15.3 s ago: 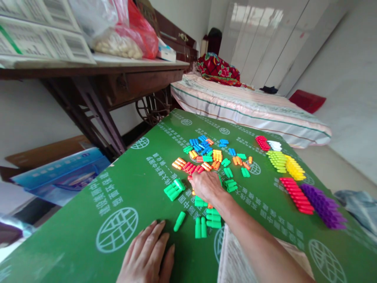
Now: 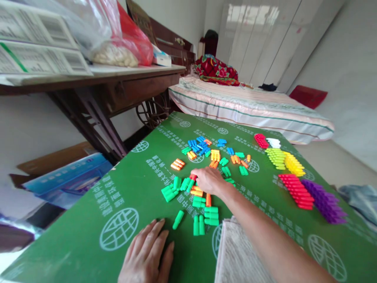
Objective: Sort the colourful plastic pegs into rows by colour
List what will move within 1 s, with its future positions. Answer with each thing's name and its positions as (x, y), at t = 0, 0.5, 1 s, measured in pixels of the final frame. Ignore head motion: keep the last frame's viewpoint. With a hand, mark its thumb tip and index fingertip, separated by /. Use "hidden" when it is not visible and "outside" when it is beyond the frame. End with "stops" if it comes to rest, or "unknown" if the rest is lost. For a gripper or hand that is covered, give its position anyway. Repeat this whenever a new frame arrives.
joined green and red pegs: (189, 182) (195, 194) (210, 220)
left hand: (171, 246)/(168, 232) (182, 217)/(180, 201) (201, 222)/(205, 209)
right hand: (199, 180)/(193, 177) (206, 199)/(205, 201) (219, 226)/(220, 228)

